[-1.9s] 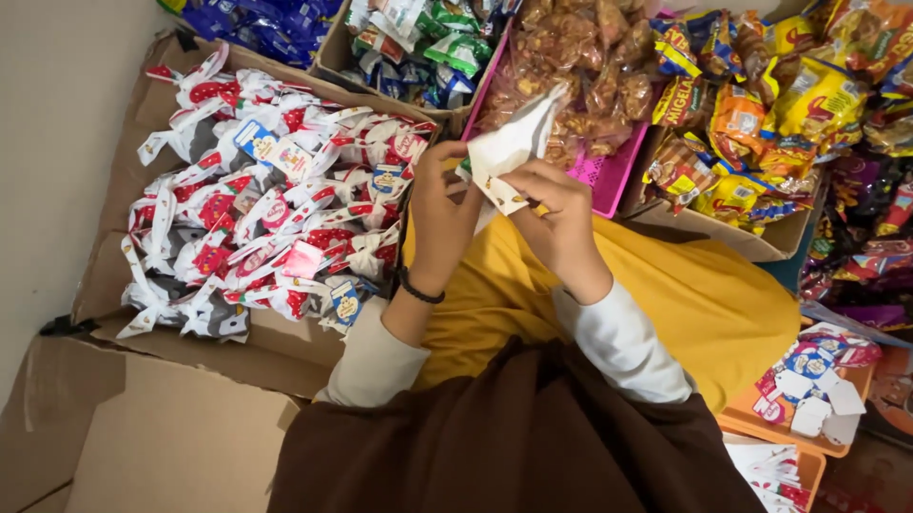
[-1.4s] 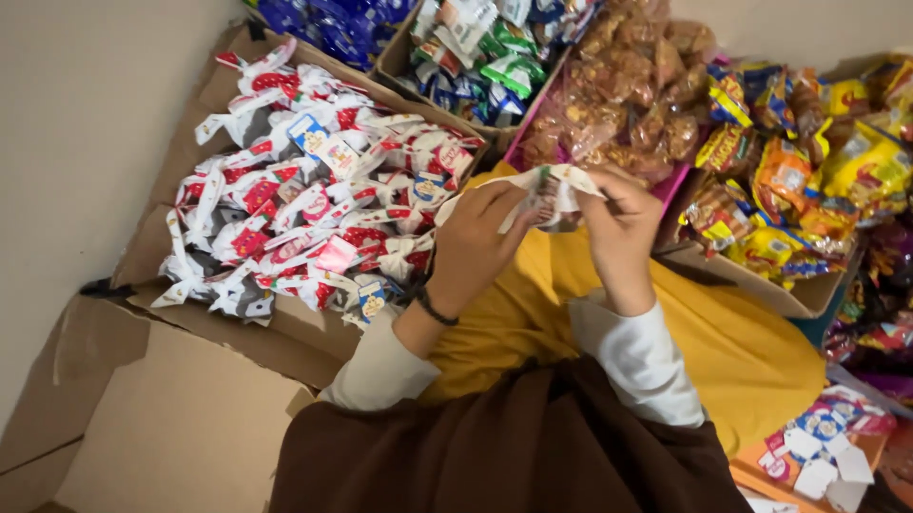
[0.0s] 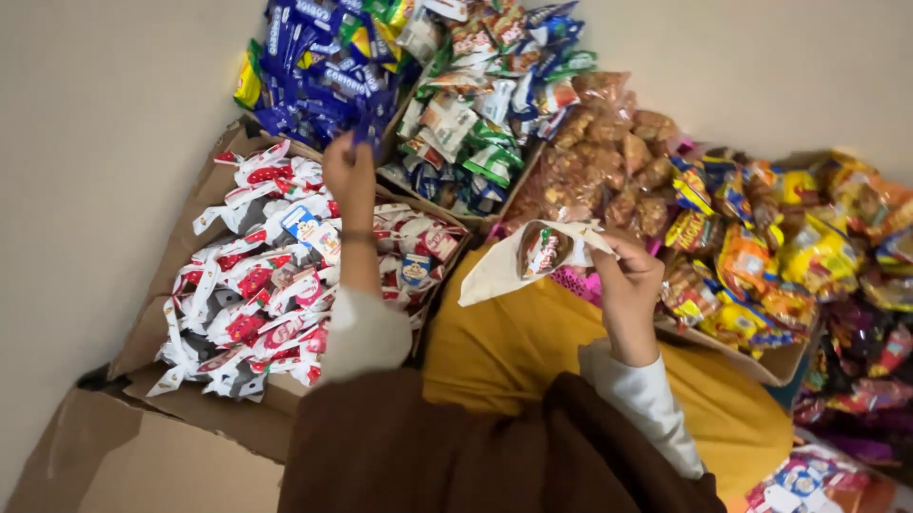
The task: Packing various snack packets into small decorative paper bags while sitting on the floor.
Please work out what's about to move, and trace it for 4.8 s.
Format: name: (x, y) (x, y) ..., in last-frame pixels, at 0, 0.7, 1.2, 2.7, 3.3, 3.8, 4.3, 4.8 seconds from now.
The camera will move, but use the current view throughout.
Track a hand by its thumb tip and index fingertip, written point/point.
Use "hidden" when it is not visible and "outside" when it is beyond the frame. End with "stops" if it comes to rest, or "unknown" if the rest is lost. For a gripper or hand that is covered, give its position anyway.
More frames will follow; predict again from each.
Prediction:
white penguin gift bag: (534, 259) (591, 424) outside outside outside outside outside outside
white, green and red snack packet: (542, 252) (600, 418) outside outside outside hidden hidden hidden
blue Goriorio snack packet: (365, 125) (572, 451) outside outside outside hidden hidden hidden
left hand: (366, 145)/(360, 142) (517, 441)/(528, 417) outside outside outside outside outside outside
right hand: (590, 246)/(589, 234) (646, 419)/(638, 414) outside outside outside outside outside outside

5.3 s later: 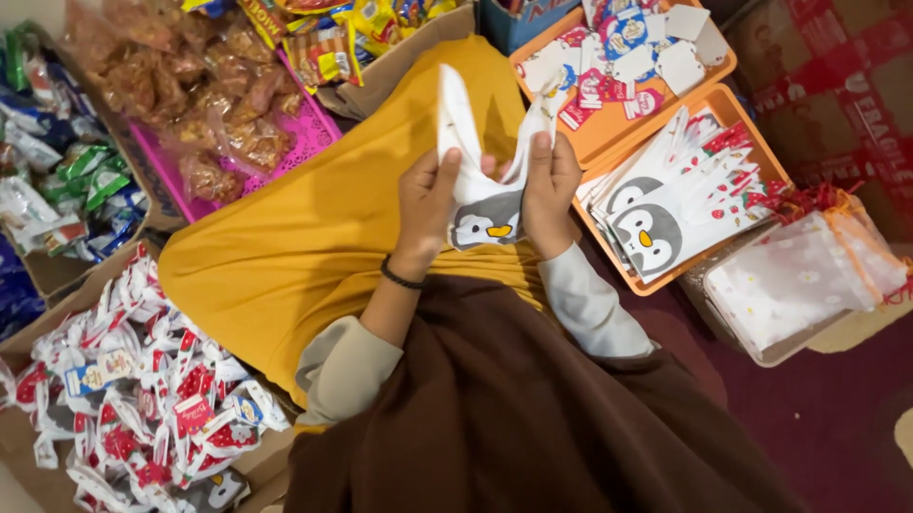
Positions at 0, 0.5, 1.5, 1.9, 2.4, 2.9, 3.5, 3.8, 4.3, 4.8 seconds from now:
white penguin gift bag: (486, 211) (489, 205) (469, 183) (470, 182) (465, 189) (460, 193) (464, 191) (461, 195) (460, 196) (454, 193)
pink and white gift tag: (643, 104) (643, 104) (643, 104) (643, 104) (620, 70) (610, 75) (575, 39) (555, 49) (541, 91) (515, 119)
left hand: (447, 153)/(466, 164) (446, 156)/(464, 159) (423, 144)/(441, 145) (425, 140)/(444, 143) (426, 152)/(447, 152) (425, 158)/(446, 156) (435, 164)/(450, 178) (435, 164)/(460, 171) (435, 164)/(452, 170) (407, 156)/(432, 152)
right hand: (553, 132)/(530, 147) (603, 125)/(609, 115) (586, 131)/(593, 128) (588, 122)/(588, 123) (631, 79)/(626, 67) (638, 57)/(638, 40) (599, 59)/(590, 22) (587, 69)/(565, 30) (559, 93)/(545, 51) (523, 115)/(560, 25)

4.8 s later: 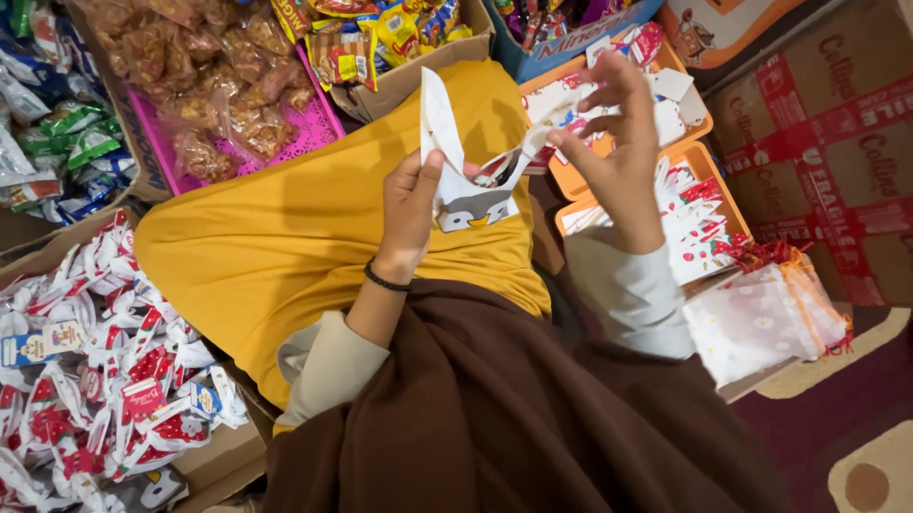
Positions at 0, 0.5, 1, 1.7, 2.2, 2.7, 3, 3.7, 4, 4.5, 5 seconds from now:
white penguin gift bag: (475, 197) (471, 192) (485, 192) (492, 201) (478, 208) (483, 185) (467, 176) (431, 177) (301, 246) outside outside
pink and white gift tag: (542, 137) (542, 136) hidden hidden hidden hidden (493, 117) (459, 125) (317, 191) hidden hidden
left hand: (436, 156)/(458, 157) (438, 139)/(458, 149) (481, 166)/(476, 166) (499, 192)/(496, 173) (473, 178)/(484, 162) (459, 151)/(465, 145) (421, 153)/(434, 143) (479, 209)/(330, 119) (379, 239)/(300, 201) (73, 472)/outside (157, 488)/outside
right hand: (550, 135)/(598, 60) (533, 148)/(536, 136) (528, 142)/(528, 140) (520, 151)/(516, 124) (495, 184)/(478, 176) (522, 166)/(512, 154) (563, 161)/(560, 151) (486, 204)/(485, 190) (454, 206)/(450, 192) (442, 176)/(442, 163) (430, 180)/(428, 172)

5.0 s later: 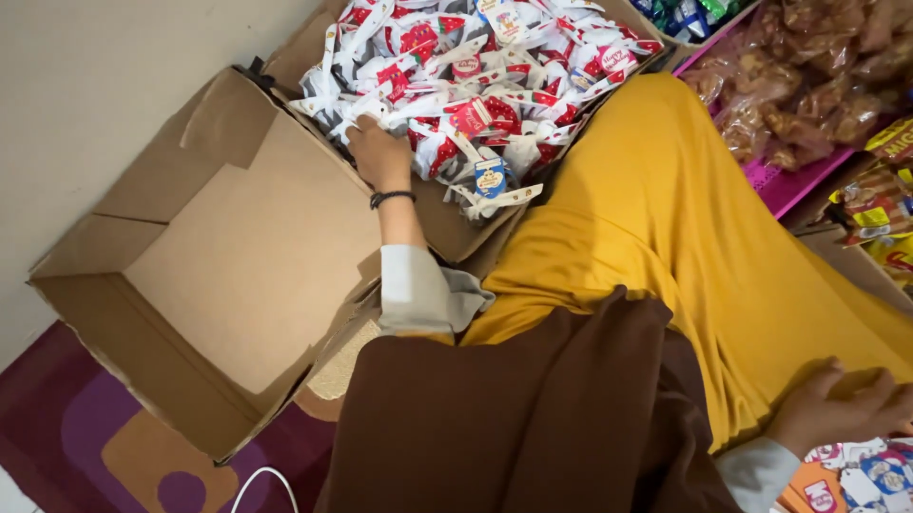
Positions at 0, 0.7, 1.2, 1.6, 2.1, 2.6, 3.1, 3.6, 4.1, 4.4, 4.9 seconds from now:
white penguin gift bag: (365, 117) (417, 188) stops
white penguin gift bag: outside outside outside outside outside outside outside outside outside (868, 295) (867, 284)
left hand: (399, 136)/(370, 122) (447, 133)/(408, 97) (685, 262)/(712, 232) (655, 252)/(673, 218) (673, 260)/(687, 229) (682, 277)/(703, 246) (847, 424)/outside (849, 284)/(897, 242) (872, 282)/(888, 277) (800, 270)/(845, 259) (803, 275)/(839, 256)
right hand: (839, 369)/(865, 377) (857, 384)/(891, 391) (867, 416)/(891, 416) outside outside outside outside (880, 365)/(890, 345) (828, 317)/(838, 283) (815, 304)/(844, 292) (817, 307)/(837, 282)

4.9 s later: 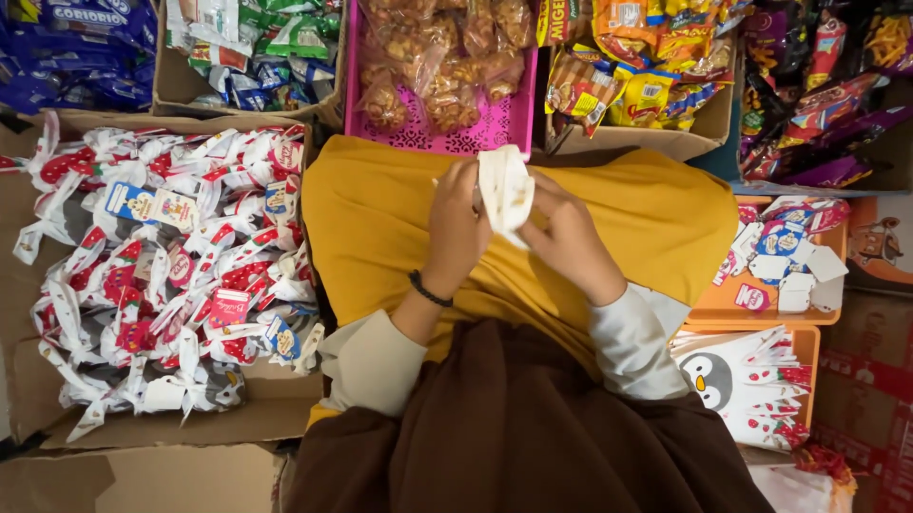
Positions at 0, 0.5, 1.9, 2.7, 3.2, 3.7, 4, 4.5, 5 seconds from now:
white penguin gift bag: (502, 192) (510, 180) (420, 98) (461, 131) (458, 141) (468, 143) (470, 124) (478, 103) (477, 123)
clear packet of brown snacks: hidden hidden (519, 108) (490, 139) (468, 162) (455, 157) (459, 143) (471, 115) (472, 138)
green snack packet: (298, 37) (298, 37) (298, 37) (298, 37) (298, 37) (298, 37) (298, 37) (299, 20) (397, 98)
left hand: (491, 197)/(496, 164) (489, 200)/(503, 163) (418, 164)/(421, 89) (463, 203)/(488, 119) (454, 191)/(472, 111) (431, 153)/(446, 111) (302, 72)/(298, 27) (304, 47)/(286, 26) (400, 120)/(382, 97)
right hand: (513, 218)/(509, 186) (532, 174)/(541, 146) (557, 102)/(547, 95) (484, 199)/(467, 180) (492, 169)/(512, 136) (502, 109)/(497, 131) (518, 85)/(508, 96) (531, 67)/(518, 82) (510, 82)/(509, 123)

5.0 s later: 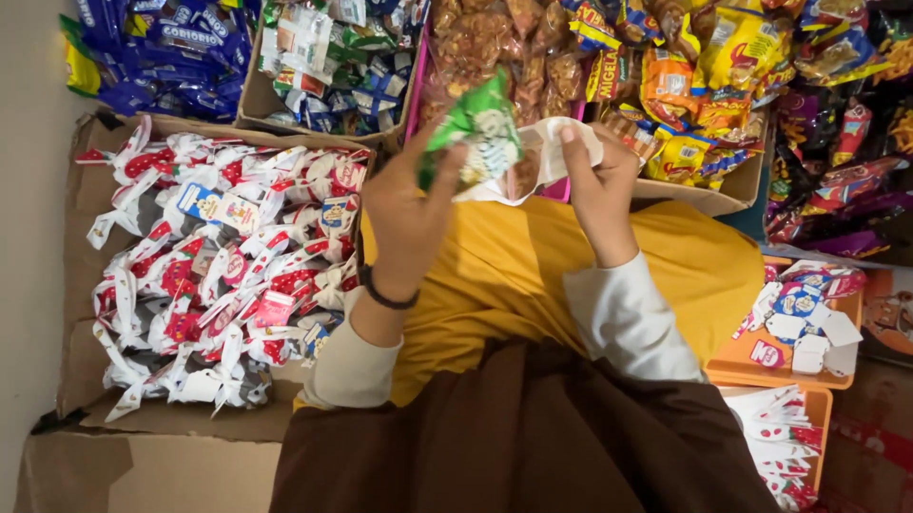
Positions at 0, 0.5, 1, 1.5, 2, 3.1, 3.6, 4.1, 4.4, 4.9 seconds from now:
white penguin gift bag: (531, 161) (504, 175) (504, 180) (507, 163) (442, 170) (376, 113) (386, 116) (422, 164) (501, 224) (578, 243)
green snack packet: (474, 133) (483, 180) (476, 194) (469, 176) (401, 176) (335, 105) (344, 107) (386, 165) (481, 261) (574, 243)
blue Goriorio snack packet: hidden hidden hidden hidden hidden hidden hidden (262, 152) (456, 238) (542, 252)
left hand: (470, 152)/(454, 130) (492, 191)/(487, 160) (474, 190)/(462, 159) (465, 223)/(500, 206) (421, 197)/(439, 187) (222, 79)/(219, 75) (218, 77)/(214, 90) (322, 172)/(279, 153) (441, 271)/(438, 256) (519, 271)/(544, 247)
right hand: (563, 129)/(558, 165) (506, 165)/(509, 193) (510, 162)/(511, 194) (542, 142)/(534, 154) (437, 147)/(443, 172) (409, 72)/(412, 69) (431, 83)/(425, 82) (461, 130)/(467, 126) (533, 187)/(535, 185) (600, 218)/(600, 227)

